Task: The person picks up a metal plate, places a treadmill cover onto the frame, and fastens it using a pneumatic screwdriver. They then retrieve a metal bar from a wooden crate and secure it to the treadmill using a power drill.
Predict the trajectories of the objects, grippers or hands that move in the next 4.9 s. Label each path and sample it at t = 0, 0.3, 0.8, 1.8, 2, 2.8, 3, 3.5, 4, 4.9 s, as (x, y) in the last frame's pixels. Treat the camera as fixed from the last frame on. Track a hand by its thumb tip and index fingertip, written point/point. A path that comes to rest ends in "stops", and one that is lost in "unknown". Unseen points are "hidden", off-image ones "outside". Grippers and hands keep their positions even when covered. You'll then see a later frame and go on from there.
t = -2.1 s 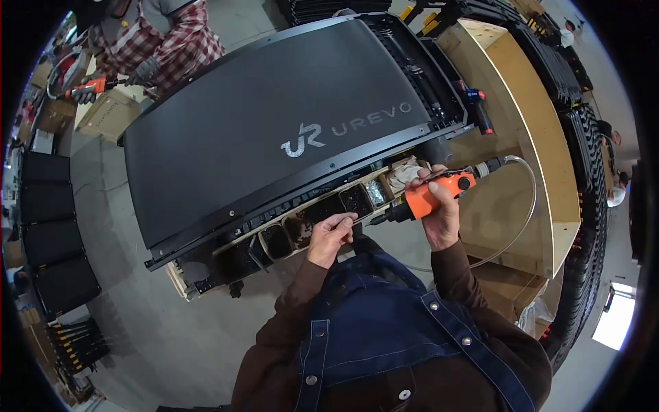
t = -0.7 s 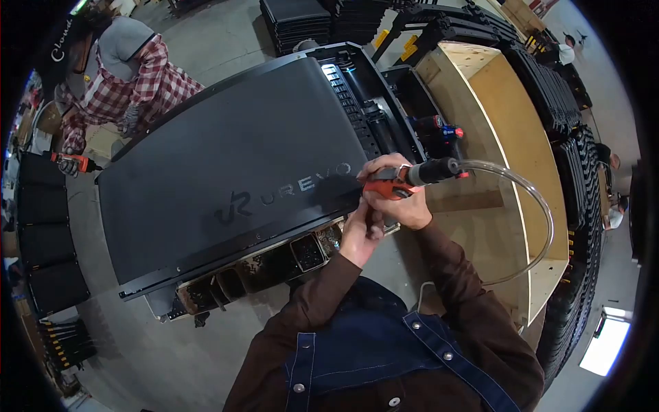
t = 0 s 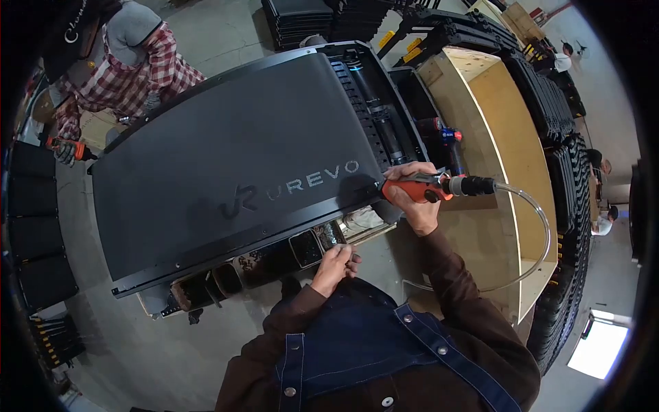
orange pneumatic screwdriver: (417, 190) (409, 189) (412, 177) (405, 183) (405, 180) (405, 173) (408, 181) (440, 232) (302, 250) (138, 275)
left hand: (349, 249)/(357, 251) (354, 255)/(363, 251) (360, 255)/(369, 256) (361, 258)/(366, 254) (359, 256)/(362, 253) (348, 257)/(351, 250) (343, 254)/(346, 247) (359, 257)/(363, 253) (251, 275)/(254, 271) (188, 294)/(194, 291)
right hand: (387, 190)/(401, 172) (379, 191)/(390, 170) (381, 181)/(393, 162) (375, 190)/(387, 171) (376, 189)/(386, 169) (375, 190)/(378, 162) (384, 195)/(386, 176) (439, 227)/(440, 211) (295, 240)/(300, 221) (141, 285)/(129, 271)

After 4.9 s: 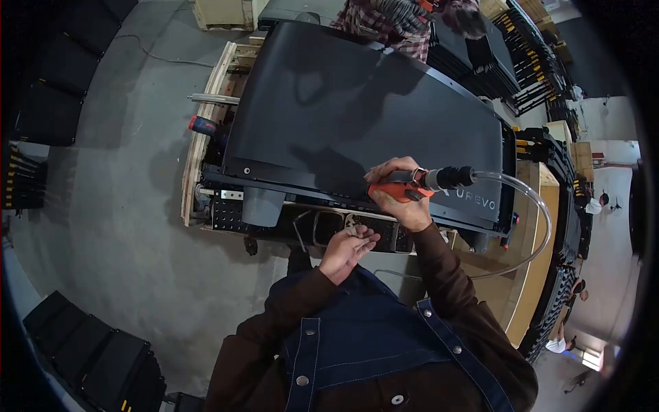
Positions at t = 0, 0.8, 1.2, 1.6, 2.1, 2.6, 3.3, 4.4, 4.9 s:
orange pneumatic screwdriver: (404, 187) (413, 189) (417, 196) (415, 198) (336, 179) (212, 150) (208, 151) (206, 141) (207, 144)
left hand: (360, 229)/(368, 229) (335, 245)/(337, 240) (326, 233)/(332, 226) (312, 218)/(323, 214) (260, 199)/(266, 195) (245, 176)/(254, 184) (261, 202)/(275, 211) (243, 230)/(254, 241) (238, 235)/(251, 243)
right hand: (373, 196)/(382, 173) (376, 194)/(382, 173) (390, 194)/(398, 170) (420, 185)/(424, 164) (337, 161)/(347, 150) (211, 161)/(215, 131) (209, 168)/(207, 145) (202, 169)/(204, 143) (203, 173)/(201, 147)

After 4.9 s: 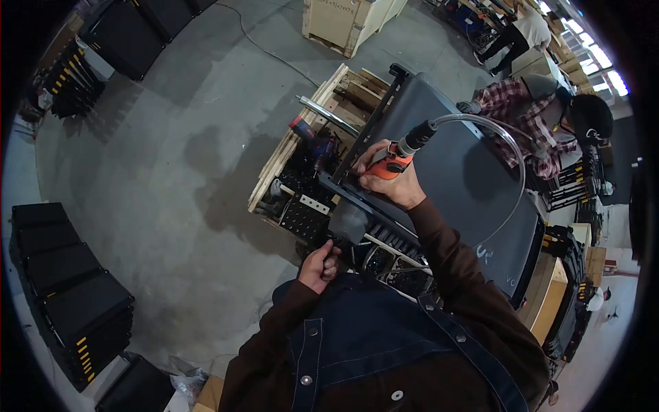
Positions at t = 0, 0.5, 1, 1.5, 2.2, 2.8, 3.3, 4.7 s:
orange pneumatic screwdriver: (390, 165) (391, 175) (387, 170) (417, 182) (467, 344) (477, 311) (481, 318) hidden
left hand: (327, 241)/(336, 251) (323, 241)/(332, 250) (307, 244)/(317, 252) (313, 263)/(318, 260) (402, 274)/(400, 276) (414, 313)/(408, 312) (497, 333)/(495, 331) (513, 375)/(513, 374)
right hand: (362, 181)/(367, 160) (363, 186)/(367, 164) (362, 182)/(365, 155) (401, 176)/(414, 159) (458, 341)/(462, 341) (469, 316)/(469, 307) (474, 330)/(473, 327) (492, 369)/(489, 370)

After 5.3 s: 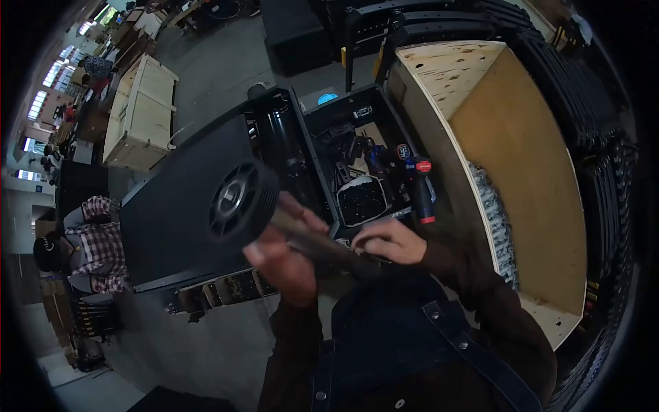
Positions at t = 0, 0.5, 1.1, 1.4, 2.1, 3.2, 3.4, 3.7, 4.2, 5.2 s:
metal roller bar with black pulley: (304, 239) (314, 202) (340, 200) (333, 227) (300, 272) (202, 121) (199, 135) (194, 146) (235, 206) (257, 178)
black rubber drive belt: hidden (342, 146) (333, 157) (326, 190) (308, 240) (250, 83) (238, 90) (198, 133) (206, 133) (239, 109)
left hand: (258, 226)/(282, 197) (319, 204)/(320, 199) (342, 189)/(336, 178) (332, 220)/(326, 203) (276, 266)/(294, 237) (231, 146)/(215, 142) (229, 144)/(211, 139) (218, 182)/(199, 175) (275, 279)/(273, 278) (296, 265)/(291, 270)
right hand: (365, 245)/(358, 236) (343, 145)/(341, 144) (352, 147)/(348, 155) (342, 182)/(338, 189) (307, 263)/(315, 230) (230, 71)/(243, 78) (215, 85)/(229, 91) (176, 145)/(197, 140) (189, 134)/(204, 128) (244, 108)/(255, 103)

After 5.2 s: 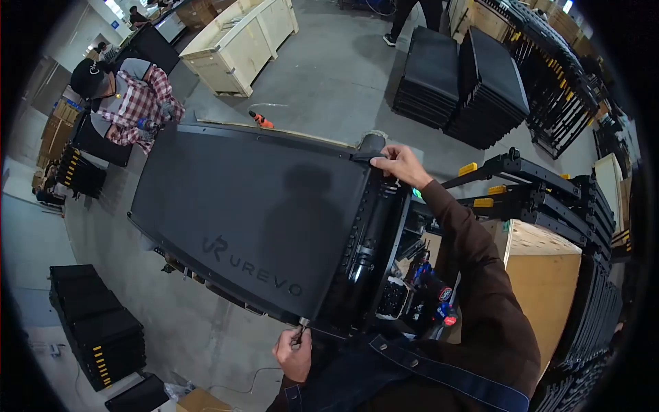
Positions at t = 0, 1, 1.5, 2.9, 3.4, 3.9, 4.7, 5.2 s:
metal roller bar with black pulley: (335, 239) (318, 313) (324, 314) stops
long bolt: hidden hidden hidden (283, 317) (323, 340) (326, 346) (343, 317) (340, 319)
left hand: (307, 331)/(301, 331) (317, 320)/(310, 320) (273, 332)/(274, 332) (285, 316)/(288, 316) (316, 336)/(325, 333) (321, 348)/(325, 342) (326, 319)/(327, 313) (317, 316)/(330, 313)
right hand: (373, 162)/(386, 165) (394, 272)/(397, 270) (378, 304)/(378, 303) (362, 344)/(362, 342) (329, 349)/(330, 346) (329, 351)/(330, 347) (343, 332)/(345, 328) (342, 332)/(346, 326)

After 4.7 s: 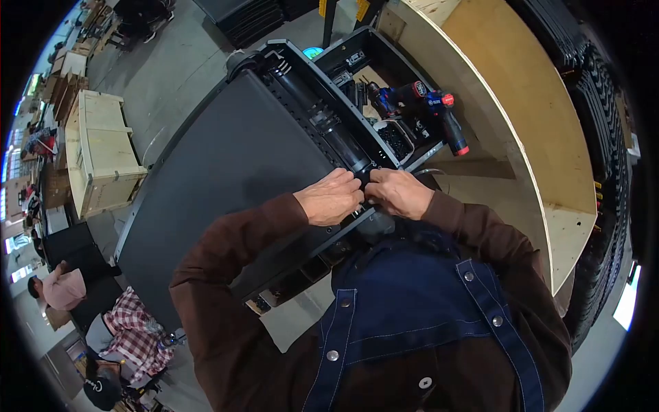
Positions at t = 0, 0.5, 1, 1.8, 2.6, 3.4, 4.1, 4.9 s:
blue and red cordless drill: (443, 108) (443, 108) (443, 108) (443, 108) (443, 108) (477, 131) (460, 167) (450, 149)
right hand: (380, 201)/(377, 197) (380, 203)/(377, 195) (355, 227)/(356, 219) (370, 203)/(375, 198) (366, 203)/(376, 199) (474, 147)/(475, 133) (461, 194)/(453, 179) (456, 176)/(451, 166)

